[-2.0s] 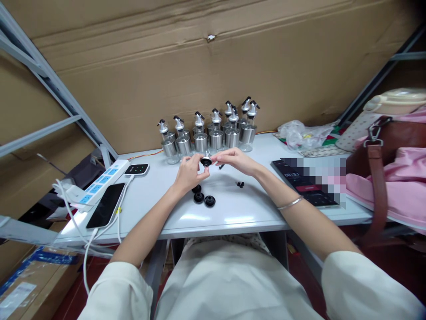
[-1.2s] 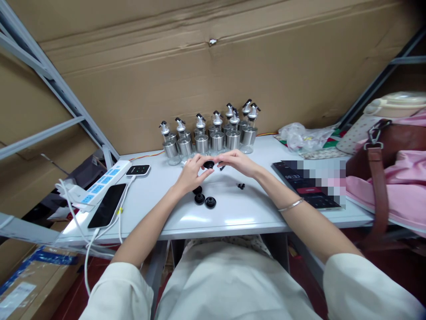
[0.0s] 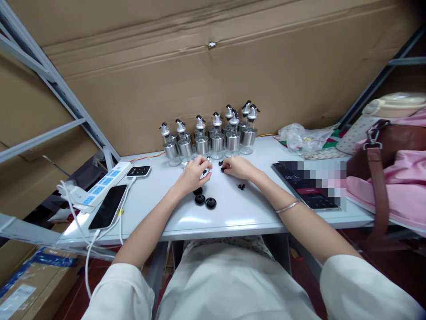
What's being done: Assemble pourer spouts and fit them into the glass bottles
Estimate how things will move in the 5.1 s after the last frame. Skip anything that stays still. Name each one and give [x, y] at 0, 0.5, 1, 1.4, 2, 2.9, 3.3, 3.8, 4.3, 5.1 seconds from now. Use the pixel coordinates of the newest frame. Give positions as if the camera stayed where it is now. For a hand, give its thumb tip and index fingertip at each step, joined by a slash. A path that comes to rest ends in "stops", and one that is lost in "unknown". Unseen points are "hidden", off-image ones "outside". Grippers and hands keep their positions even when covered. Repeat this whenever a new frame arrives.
black spout lever: hidden hidden [222, 163] [217, 167] hidden hidden [217, 167] [212, 156] [208, 159] [206, 160]
left hand: [209, 173]/[211, 170] [209, 173]/[211, 171] [208, 170]/[208, 171] [214, 172]/[210, 173] [213, 173]/[211, 173] [206, 167]/[208, 164] [210, 166]/[207, 165] [209, 160]/[205, 163] [210, 163]/[209, 162] [206, 160]/[203, 159]
right hand: [227, 171]/[223, 170] [223, 171]/[224, 171] [226, 161]/[227, 162] [221, 165]/[220, 165] [213, 165]/[213, 163] [225, 188]/[226, 186] [218, 165]/[223, 163] [214, 157]/[219, 157] [211, 163]/[218, 162] [214, 167]/[217, 167]

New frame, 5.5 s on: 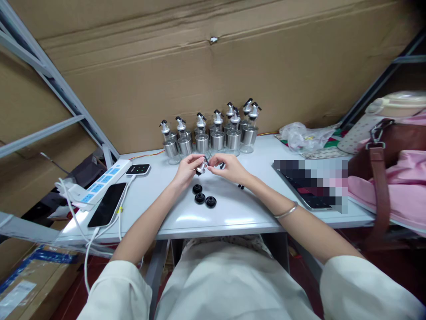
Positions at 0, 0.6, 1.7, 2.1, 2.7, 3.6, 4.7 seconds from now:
silver pourer spout with black base: [201, 168] [204, 168] [209, 165] [211, 161] [213, 163] [216, 166] [218, 166]
black spout lever: [205, 160] [208, 158] [210, 160] [210, 157] [211, 160] [211, 164] [214, 166]
left hand: [206, 159]/[203, 158] [206, 158]/[203, 157] [211, 165]/[206, 163] [212, 163]/[207, 160] [216, 170]/[210, 168] [215, 171]/[207, 168] [215, 166]/[210, 166]
right hand: [209, 168]/[213, 169] [204, 167]/[208, 157] [210, 160]/[213, 161] [214, 153]/[212, 156] [211, 164]/[215, 164] [213, 154]/[213, 162] [215, 151]/[217, 162]

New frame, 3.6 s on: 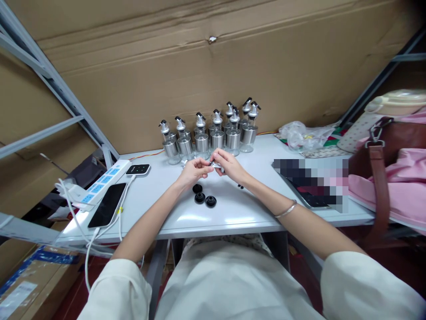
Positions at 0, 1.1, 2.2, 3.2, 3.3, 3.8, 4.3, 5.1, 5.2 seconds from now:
left hand: [215, 170]/[207, 167] [215, 166]/[210, 166] [214, 167]/[211, 166] [217, 170]/[211, 172] [217, 171]/[211, 173] [212, 165]/[210, 171] [213, 163]/[213, 167] [206, 159]/[203, 165] [207, 160]/[204, 164]
right hand: [212, 154]/[213, 162] [215, 151]/[217, 162] [214, 152]/[219, 162] [208, 175]/[209, 166] [209, 177]/[209, 167] [207, 174]/[210, 165] stops

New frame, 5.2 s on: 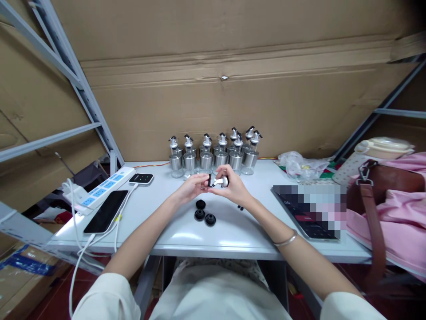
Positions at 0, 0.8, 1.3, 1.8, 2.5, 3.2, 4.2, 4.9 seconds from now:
silver pourer spout with black base: [221, 181] [221, 184] [222, 187] [222, 184] hidden hidden [228, 174] [226, 160]
black spout lever: [210, 180] [214, 182] hidden hidden hidden hidden hidden [228, 149]
left hand: [212, 177]/[208, 181] [215, 180]/[214, 183] [217, 184]/[211, 186] [214, 176]/[209, 180] [227, 213]/[224, 207] [214, 215]/[213, 213] [224, 204]/[221, 184] [225, 205]/[220, 186]
right hand: [208, 189]/[217, 173] [211, 191]/[216, 177] [211, 194]/[218, 181] [212, 188]/[222, 181] [214, 128]/[217, 126] [213, 136]/[221, 138] [221, 181]/[222, 175] [225, 142]/[225, 155]

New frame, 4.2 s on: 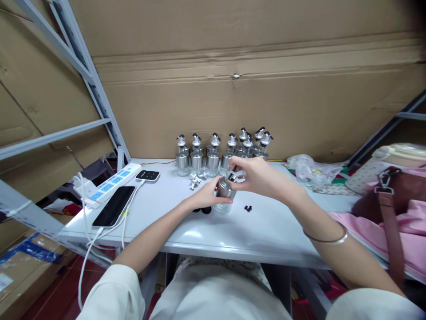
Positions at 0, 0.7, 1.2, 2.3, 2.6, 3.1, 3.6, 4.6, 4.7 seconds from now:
silver pourer spout with black base: [237, 175] [237, 160] [236, 167] [236, 173] [235, 170] [241, 132] [229, 140] [234, 142] [234, 142]
black spout lever: hidden [240, 150] hidden hidden [238, 161] [242, 124] [231, 134] [234, 136] [234, 136]
glass bottle with steel sleeve: [224, 193] [227, 195] [227, 196] [229, 197] [228, 196] [232, 159] [226, 163] [231, 161] [231, 161]
left hand: [232, 205]/[228, 184] [233, 206]/[228, 186] [232, 207]/[228, 188] [233, 209]/[228, 189] [233, 211]/[228, 189] [168, 153]/[167, 150] [165, 160]/[166, 157] [176, 159]/[175, 156] [177, 161]/[172, 155]
right hand: [230, 182]/[232, 175] [237, 143]/[237, 156] [233, 158]/[239, 164] [230, 166]/[232, 167] [225, 182]/[229, 164] [232, 145]/[237, 132] [224, 151]/[226, 140] [273, 149]/[271, 150] [271, 153]/[277, 150]

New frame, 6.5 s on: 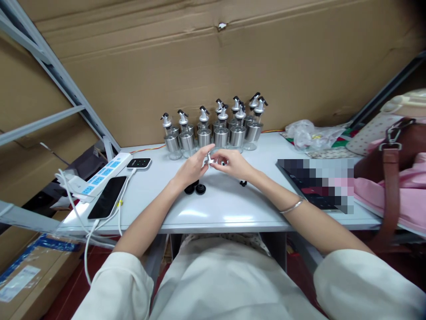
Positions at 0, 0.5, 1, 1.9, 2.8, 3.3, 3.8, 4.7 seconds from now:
silver pourer spout body: [210, 160] [212, 161] [213, 162] [214, 168] stops
small black spout tip cap: hidden hidden hidden [236, 179] [219, 161] stops
left hand: [207, 164]/[215, 147] [207, 163]/[211, 154] [208, 166]/[210, 159] [209, 171]/[208, 167] [209, 175]/[209, 169] [211, 174]/[210, 169] [210, 175]/[210, 168] [207, 172]/[214, 161]
right hand: [211, 164]/[211, 162] [214, 164]/[213, 165] [216, 167]/[216, 168] [237, 182]/[236, 180] [219, 162]/[221, 162] [216, 161]/[219, 163] [214, 160]/[218, 162] [217, 160]/[214, 155]

